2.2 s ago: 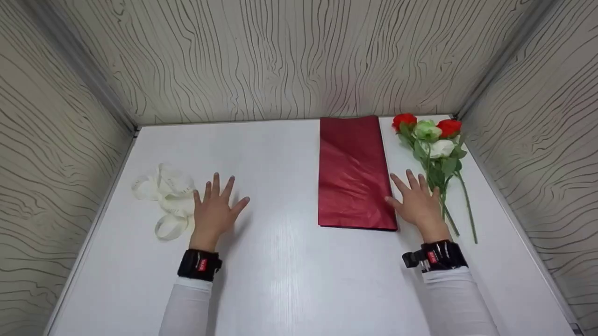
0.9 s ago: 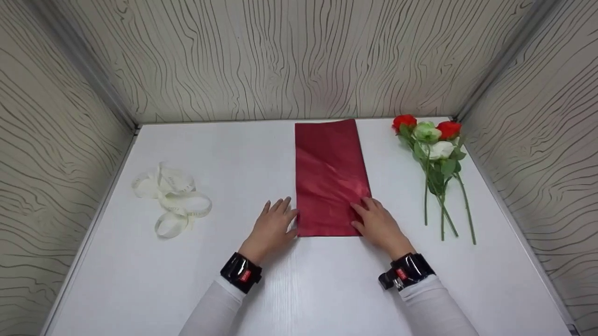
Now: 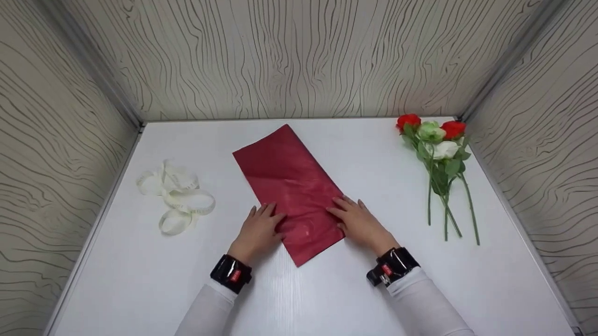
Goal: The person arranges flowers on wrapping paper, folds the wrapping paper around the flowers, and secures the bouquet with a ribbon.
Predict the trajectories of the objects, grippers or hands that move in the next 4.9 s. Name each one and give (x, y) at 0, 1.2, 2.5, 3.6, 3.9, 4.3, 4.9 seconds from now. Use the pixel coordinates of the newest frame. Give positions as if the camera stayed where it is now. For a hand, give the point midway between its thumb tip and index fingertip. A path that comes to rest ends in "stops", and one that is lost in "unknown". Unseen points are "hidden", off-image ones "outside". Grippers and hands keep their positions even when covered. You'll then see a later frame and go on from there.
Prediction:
dark red wrapping paper: (292, 189) (293, 187) (293, 188) (312, 178) (316, 175) stops
left hand: (293, 231) (295, 229) (284, 229) (283, 239) stops
right hand: (340, 224) (313, 245) (326, 221) (381, 189) (392, 188) (402, 186) (358, 215)

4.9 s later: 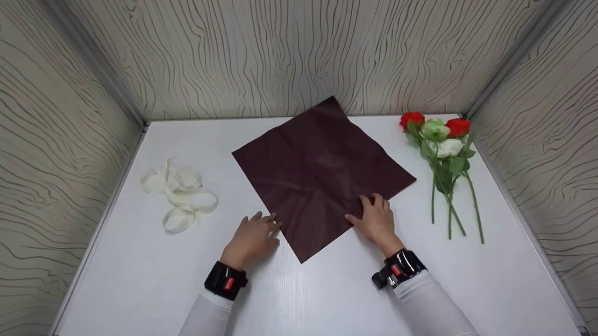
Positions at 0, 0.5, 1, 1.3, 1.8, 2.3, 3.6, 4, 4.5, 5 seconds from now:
dark red wrapping paper: (320, 174) (319, 174) (313, 184) (311, 190) stops
pale green rose: (435, 161) (435, 161) (435, 161) (435, 161) (435, 161) (435, 161) (435, 161) (435, 160) (436, 154) (408, 134)
left hand: (285, 239) (286, 240) (281, 231) (273, 227) stops
right hand: (360, 214) (361, 214) (364, 218) (366, 219) (366, 221) (367, 221) (441, 224) (440, 218) (438, 208) (408, 194)

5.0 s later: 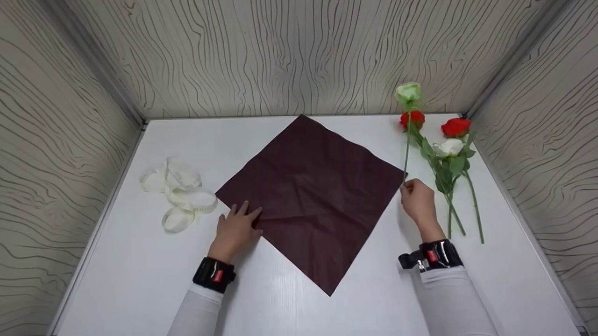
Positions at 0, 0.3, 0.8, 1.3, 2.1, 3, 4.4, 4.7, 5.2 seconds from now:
pale green rose: (408, 133) (365, 131) (307, 147) (297, 154) stops
red rose: (431, 160) (431, 160) (431, 160) (431, 160) (431, 160) (431, 160) (431, 155) (434, 148) (425, 132)
right hand: (409, 194) (370, 192) (324, 205) (312, 209) (311, 208) (427, 199) (456, 213) (453, 209) (425, 196)

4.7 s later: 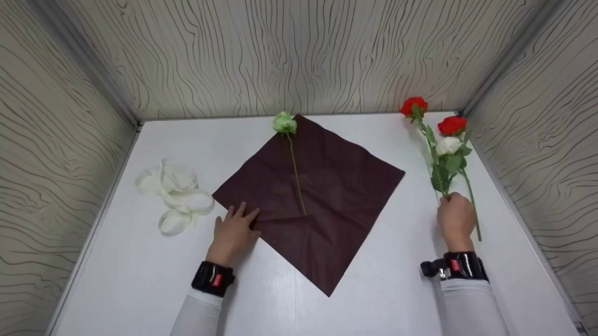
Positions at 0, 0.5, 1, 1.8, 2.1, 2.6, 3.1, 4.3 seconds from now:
red rose: (431, 147) (422, 130) (359, 130) (316, 139) (316, 148) stops
right hand: (450, 207) (423, 195) (365, 196) (328, 199) (328, 199) (325, 201) (327, 202) (430, 187)

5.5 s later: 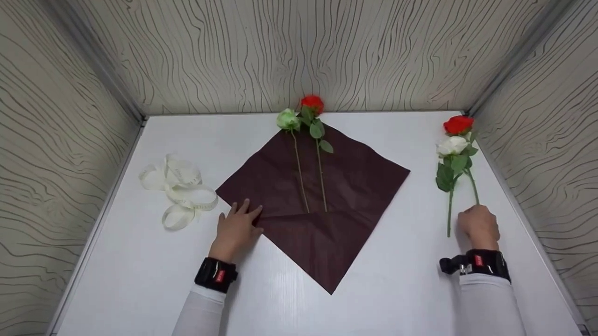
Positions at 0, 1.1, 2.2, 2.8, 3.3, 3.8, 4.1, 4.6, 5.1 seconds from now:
white rose: (454, 176) (446, 177) (384, 152) (325, 152) (306, 157) stops
right hand: (471, 225) (448, 217) (387, 194) (336, 197) (323, 199) (318, 198) (317, 196) (318, 196) (346, 194)

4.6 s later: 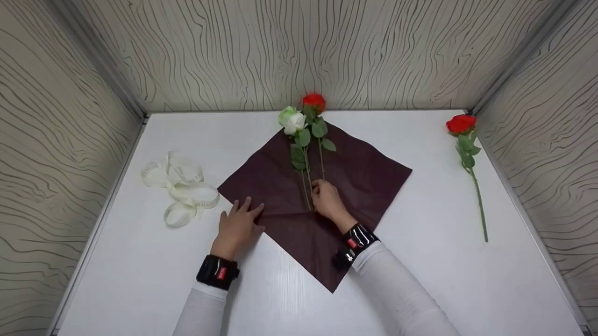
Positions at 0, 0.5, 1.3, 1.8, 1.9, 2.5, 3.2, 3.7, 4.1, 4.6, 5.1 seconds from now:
red rose: (471, 167) (471, 167) (471, 167) (468, 168) (466, 168) (456, 168) (446, 171) (444, 171) (442, 169) (396, 140) (333, 137)
right hand: (319, 195) (348, 193) (462, 206) (465, 217) (464, 219) (459, 213) (446, 210) (438, 216) (434, 215) (392, 200) (344, 193)

